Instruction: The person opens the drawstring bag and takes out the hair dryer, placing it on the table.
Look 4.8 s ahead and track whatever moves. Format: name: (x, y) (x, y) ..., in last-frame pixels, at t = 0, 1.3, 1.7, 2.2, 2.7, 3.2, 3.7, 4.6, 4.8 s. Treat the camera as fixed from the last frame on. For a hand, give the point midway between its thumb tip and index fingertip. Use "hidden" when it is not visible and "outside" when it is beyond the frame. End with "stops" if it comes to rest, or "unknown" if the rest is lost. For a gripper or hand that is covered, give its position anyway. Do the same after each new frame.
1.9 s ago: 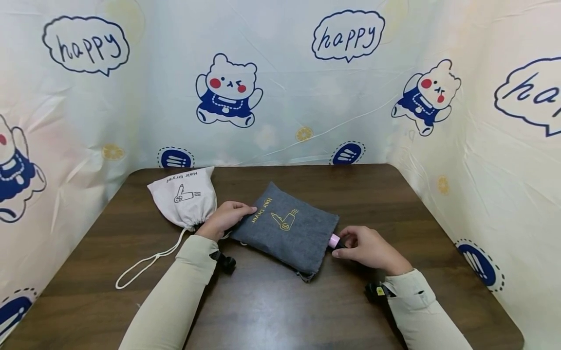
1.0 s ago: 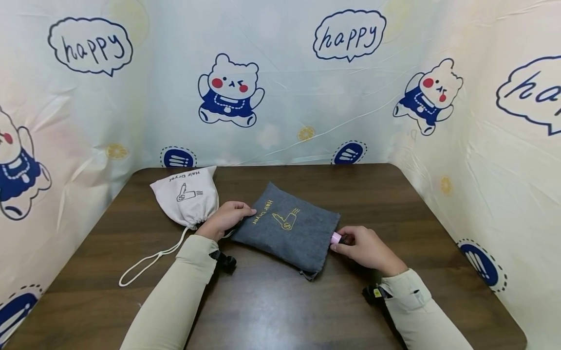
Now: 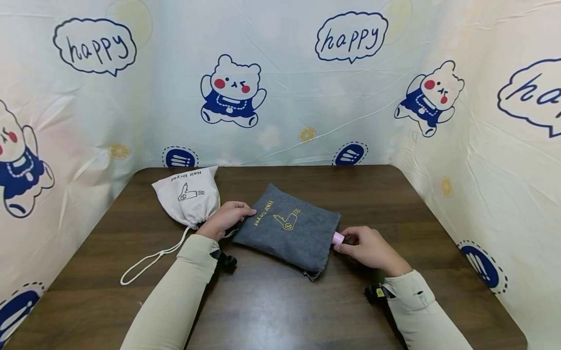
right hand: (329, 244) (334, 248) (336, 249) (338, 249) (341, 249) (343, 249) (346, 248) stops

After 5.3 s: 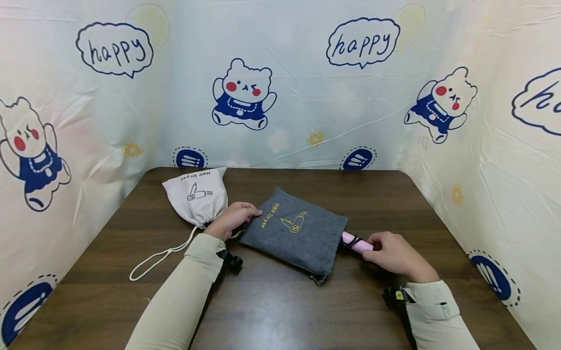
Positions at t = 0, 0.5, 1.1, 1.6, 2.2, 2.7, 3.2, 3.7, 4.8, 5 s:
right hand: (358, 254) (349, 251) (338, 245) (338, 247) (341, 247) (338, 247) (339, 247) (341, 246) (346, 245) (347, 245)

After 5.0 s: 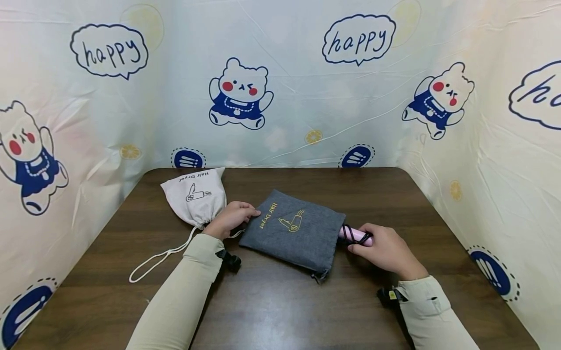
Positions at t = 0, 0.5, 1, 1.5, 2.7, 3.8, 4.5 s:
right hand: (346, 243) (348, 242) (350, 241) (349, 240) (354, 240) (357, 241) (359, 243)

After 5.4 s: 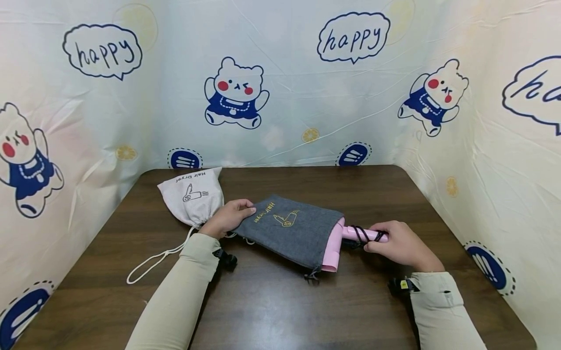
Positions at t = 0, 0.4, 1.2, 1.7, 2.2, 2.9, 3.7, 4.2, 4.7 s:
pink hair dryer: (345, 235) (345, 236) (345, 238) (346, 239) (346, 240) (347, 242) (354, 235) (360, 226) (366, 216)
right hand: (357, 243) (359, 243) (360, 244) (362, 246) (364, 249) (369, 249) (377, 245) (381, 237) (386, 231)

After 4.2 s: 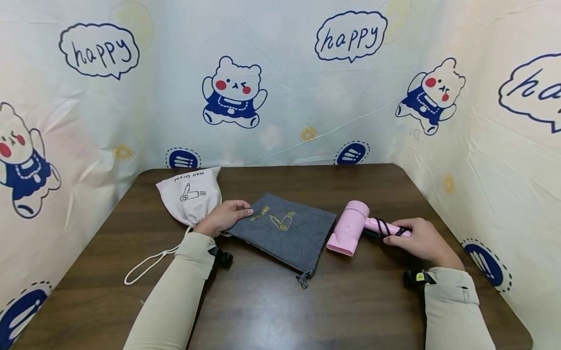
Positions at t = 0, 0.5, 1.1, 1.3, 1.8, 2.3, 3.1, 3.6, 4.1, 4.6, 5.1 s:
pink hair dryer: (359, 225) (364, 215) (373, 204) (375, 200) (377, 195) (381, 187) (383, 178) stops
left hand: (244, 212) (245, 213) (245, 213) (244, 212) (244, 213) (248, 213) (254, 216) (261, 222) (261, 223) (268, 233) (271, 243)
right hand: (379, 236) (384, 230) (390, 224) (391, 221) (393, 218) (391, 210) (392, 201) (394, 198) (387, 191) (310, 218) (294, 247)

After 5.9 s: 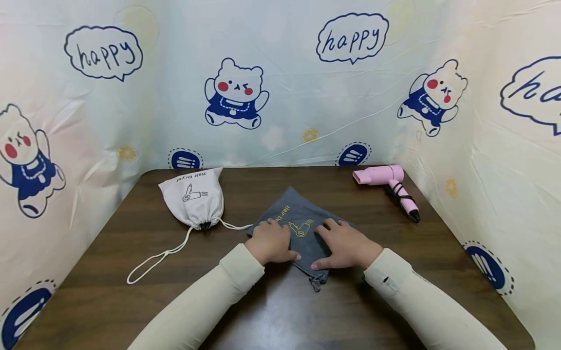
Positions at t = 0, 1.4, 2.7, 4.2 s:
gray drawstring bag: (302, 230) (327, 226) (351, 223) (363, 218)
left hand: (284, 242) (310, 237) (333, 230) (346, 224)
right hand: (305, 248) (330, 244) (353, 239) (366, 232)

